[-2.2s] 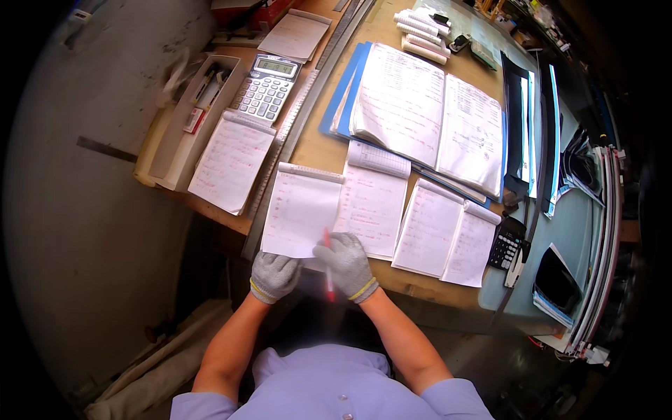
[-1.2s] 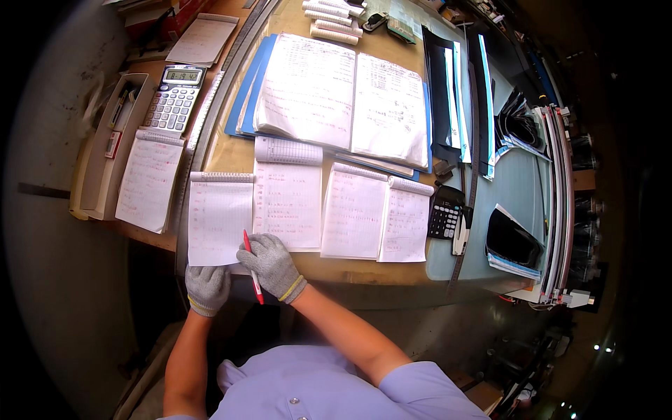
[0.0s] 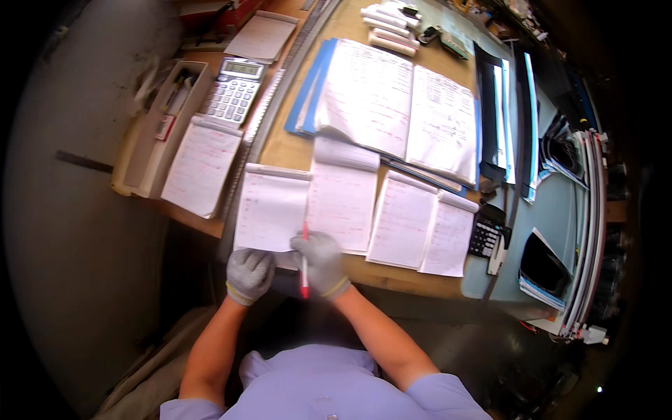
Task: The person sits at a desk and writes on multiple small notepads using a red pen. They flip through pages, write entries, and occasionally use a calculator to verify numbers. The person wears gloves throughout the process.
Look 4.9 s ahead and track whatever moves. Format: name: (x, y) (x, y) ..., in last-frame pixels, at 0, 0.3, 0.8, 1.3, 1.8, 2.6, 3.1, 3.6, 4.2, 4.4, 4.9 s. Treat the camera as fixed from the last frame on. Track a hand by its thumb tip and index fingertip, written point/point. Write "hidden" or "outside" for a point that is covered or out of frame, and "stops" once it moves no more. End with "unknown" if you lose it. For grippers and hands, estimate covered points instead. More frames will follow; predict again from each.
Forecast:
red and white pen: (304, 261) (315, 255) (310, 257) (302, 265) (302, 267) (330, 247) (328, 234) (329, 234) (319, 243) (309, 251) (313, 270)
left hand: (269, 262)/(270, 257) (273, 265)/(272, 258) (268, 276)/(269, 259) stops
right hand: (297, 253)/(295, 244) (301, 243)/(301, 237) (302, 253)/(299, 243) (295, 258)/(294, 252) (297, 259)/(294, 252) (313, 234)/(318, 227) (308, 218)/(314, 212) (312, 220)/(315, 211) (302, 230)/(306, 221) (294, 240)/(296, 230) (301, 264)/(305, 257)

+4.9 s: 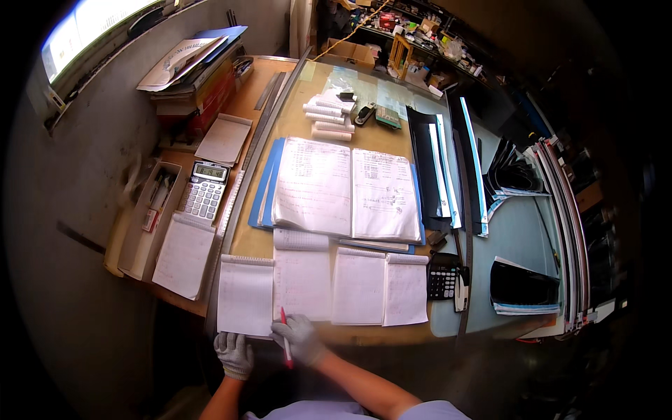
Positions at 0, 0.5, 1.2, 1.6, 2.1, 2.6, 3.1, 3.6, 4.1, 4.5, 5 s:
red and white pen: (286, 338) (387, 350) (399, 342) stops
right hand: (275, 334)/(277, 327) (381, 340)/(385, 342) (395, 331)/(401, 338) stops

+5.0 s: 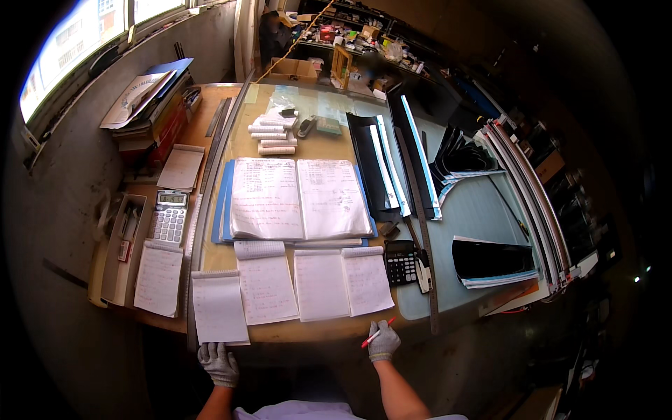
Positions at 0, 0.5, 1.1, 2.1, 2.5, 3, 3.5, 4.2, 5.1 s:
red and white pen: (377, 334) (377, 333) (377, 333) (378, 334) (378, 335) (379, 335) (403, 276) (402, 261) (404, 264)
left hand: (231, 355)/(219, 341) (231, 355)/(220, 341) (231, 355)/(220, 341) (227, 355)/(217, 340) (226, 355)/(216, 341) (226, 350)/(213, 339) (231, 341)/(211, 336) (220, 338)/(223, 351) (222, 340)/(221, 343)
right hand: (372, 322)/(378, 329) (373, 322)/(379, 330) (373, 322)/(379, 330) (373, 323)/(379, 330) (373, 323)/(379, 330) (374, 324)/(379, 329) (384, 280)/(401, 263) (387, 269)/(403, 256) (391, 266)/(411, 251)

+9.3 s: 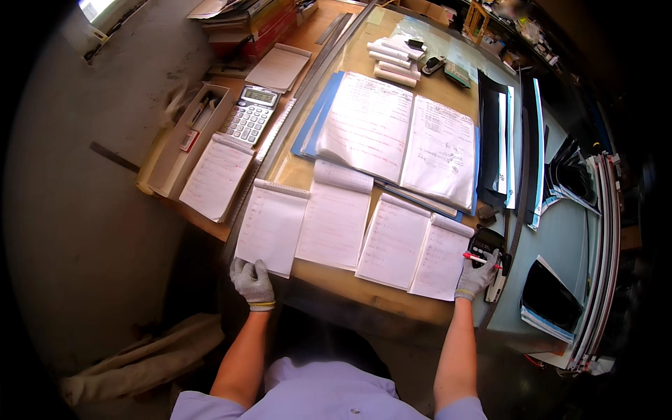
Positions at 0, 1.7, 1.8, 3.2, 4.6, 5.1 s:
red and white pen: (482, 260) (461, 297) stops
left hand: (258, 262)/(256, 264) (243, 258)/(238, 258) (243, 258)/(238, 257) (259, 261)/(257, 266) stops
right hand: (467, 255)/(495, 248) (456, 283)/(454, 286) (456, 283)/(454, 286) (467, 284)/(467, 278) stops

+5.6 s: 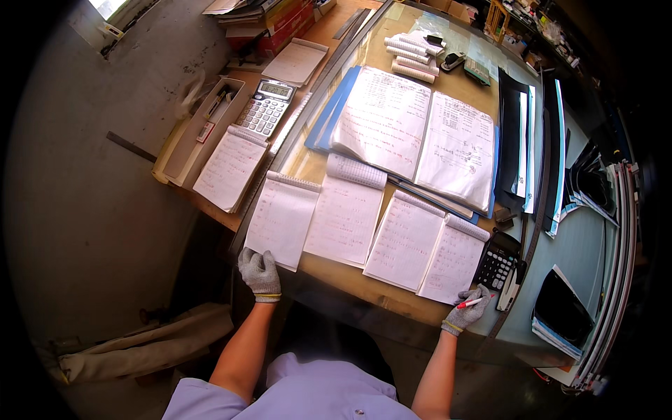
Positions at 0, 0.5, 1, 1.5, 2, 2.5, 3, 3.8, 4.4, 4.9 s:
left hand: (268, 253)/(265, 257) (264, 252)/(262, 254) (254, 240)/(258, 252) (274, 124)/(279, 128) (281, 236)/(277, 220) (283, 239)/(275, 221) (283, 239)/(275, 222) (281, 249)/(273, 231) stops

